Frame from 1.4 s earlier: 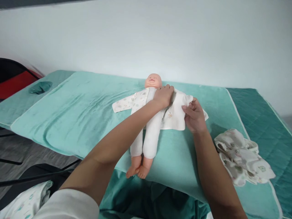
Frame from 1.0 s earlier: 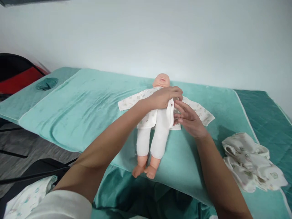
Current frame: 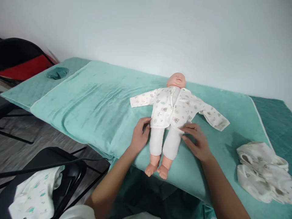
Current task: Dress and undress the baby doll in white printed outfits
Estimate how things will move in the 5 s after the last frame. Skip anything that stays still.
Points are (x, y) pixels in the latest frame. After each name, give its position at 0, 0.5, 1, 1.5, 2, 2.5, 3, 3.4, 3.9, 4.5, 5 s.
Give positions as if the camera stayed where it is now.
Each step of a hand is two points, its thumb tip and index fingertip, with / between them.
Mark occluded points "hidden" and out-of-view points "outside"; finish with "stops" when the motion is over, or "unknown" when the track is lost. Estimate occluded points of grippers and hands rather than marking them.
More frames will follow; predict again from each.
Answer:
baby doll: (171, 113) (171, 113) (171, 113) (171, 113) (171, 113) (171, 113) (174, 108) stops
white printed baby shirt: (173, 108) (175, 108) (173, 110) (170, 109) (172, 108) (175, 109) (177, 103) (177, 103) (177, 104) (178, 101) (177, 106)
left hand: (149, 125)/(152, 120) (152, 126)/(153, 125) (144, 125)/(147, 120) (150, 109)/(152, 109) (152, 102)/(154, 105) (158, 102)/(164, 104) unknown
right hand: (184, 136)/(181, 130) (188, 133)/(190, 126) (199, 136)/(202, 131) (170, 92)/(174, 86) (189, 88)/(188, 88) (195, 113)/(194, 118) (196, 106)/(195, 105) (215, 110)/(212, 107) (192, 138)/(201, 128) (190, 121)/(188, 122) (208, 128)/(212, 128)

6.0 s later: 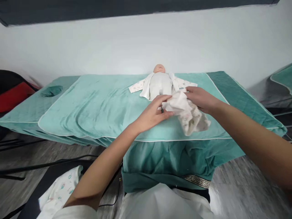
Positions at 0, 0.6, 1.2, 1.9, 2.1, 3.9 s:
white printed baby pants: (187, 112) (160, 98) (148, 96) (161, 99) (164, 98) (163, 104)
left hand: (172, 113)/(172, 98) (126, 55)/(112, 42) (140, 64)/(132, 69) (163, 76)/(163, 82) (170, 88)/(167, 90) (162, 96)/(164, 96)
right hand: (178, 96)/(181, 97) (163, 65)/(163, 59) (168, 61)/(180, 66) (163, 71)/(167, 76) (166, 61)/(168, 72) unknown

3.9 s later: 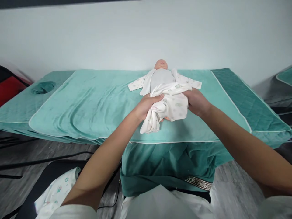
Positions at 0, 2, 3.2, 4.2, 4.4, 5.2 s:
white printed baby pants: (167, 106) (166, 100) (161, 101) (160, 102) stops
left hand: (166, 98)/(168, 96) (165, 88)/(165, 85) (158, 92)/(158, 90) (157, 91)/(154, 92) (154, 89)/(151, 93) (155, 91)/(152, 93)

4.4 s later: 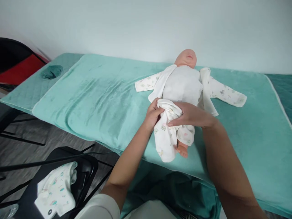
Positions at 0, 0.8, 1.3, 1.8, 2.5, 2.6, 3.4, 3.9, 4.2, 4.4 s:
baby doll: (182, 90) (182, 90) (182, 90) (182, 100) (180, 100) (181, 100) (182, 102) (186, 99) (188, 95) (189, 94)
white printed baby pants: (172, 127) (171, 124) (181, 141) (181, 149) (174, 151) (174, 152) (177, 147) (171, 130) (174, 122) (174, 121)
left hand: (167, 106)/(163, 107) (169, 110)/(163, 108) (179, 140)/(171, 140) (173, 160)/(170, 161) (156, 155)/(156, 157) (154, 152)/(156, 153) (163, 136)/(163, 139) (161, 103)/(156, 114) (166, 93)/(159, 104) (167, 92)/(160, 103)
right hand: (167, 124)/(166, 115) (170, 117)/(170, 111) (178, 124)/(173, 121) (180, 128)/(179, 127) (179, 133)/(179, 130) (179, 133)/(180, 130) (174, 136)/(177, 129) (174, 123)/(174, 121) (178, 114)/(180, 114) (177, 113)/(182, 114)

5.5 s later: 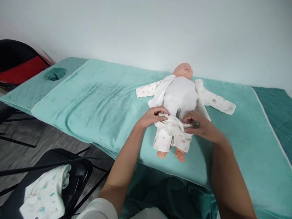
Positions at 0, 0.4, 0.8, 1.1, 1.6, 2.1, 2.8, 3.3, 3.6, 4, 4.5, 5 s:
baby doll: (180, 102) (180, 102) (180, 102) (180, 102) (180, 102) (180, 102) (180, 102) (180, 102) (179, 97) (179, 96) (179, 95) (176, 95)
white printed baby pants: (172, 133) (173, 132) (176, 124) (178, 121) (175, 121) (174, 121) (174, 121) (174, 122) (174, 121) (176, 120) stops
left hand: (168, 119)/(169, 115) (166, 118)/(165, 117) (164, 105)/(164, 106) (162, 98)/(163, 98) (156, 94)/(155, 93) (145, 93)/(143, 91) (160, 99)/(161, 99) (162, 108)/(163, 104) (164, 112)/(167, 109) (165, 110)/(167, 105) (166, 105)/(160, 104) (169, 104)/(166, 99)
right hand: (182, 130)/(184, 125) (183, 124)/(184, 124) (197, 111)/(198, 115) (204, 107)/(203, 107) (196, 106)/(195, 108) (195, 107)/(193, 110) (190, 112)/(193, 111) (187, 116)/(192, 113) (188, 112)/(189, 111) (187, 112)/(190, 110) (189, 108)/(192, 108) (188, 110)/(193, 112)

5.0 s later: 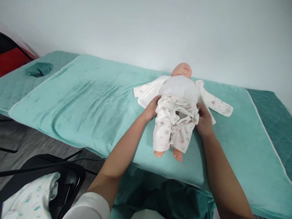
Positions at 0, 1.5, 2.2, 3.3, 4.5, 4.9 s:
left hand: (169, 106)/(165, 100) (168, 98)/(169, 98) (163, 98)/(166, 97) (165, 94)/(161, 95) (168, 90)/(165, 89) (165, 80)/(160, 85)
right hand: (188, 112)/(194, 114) (185, 104)/(187, 101) (192, 107)/(193, 105) (189, 102)/(193, 103) (191, 93)/(194, 92) (190, 91)/(194, 91)

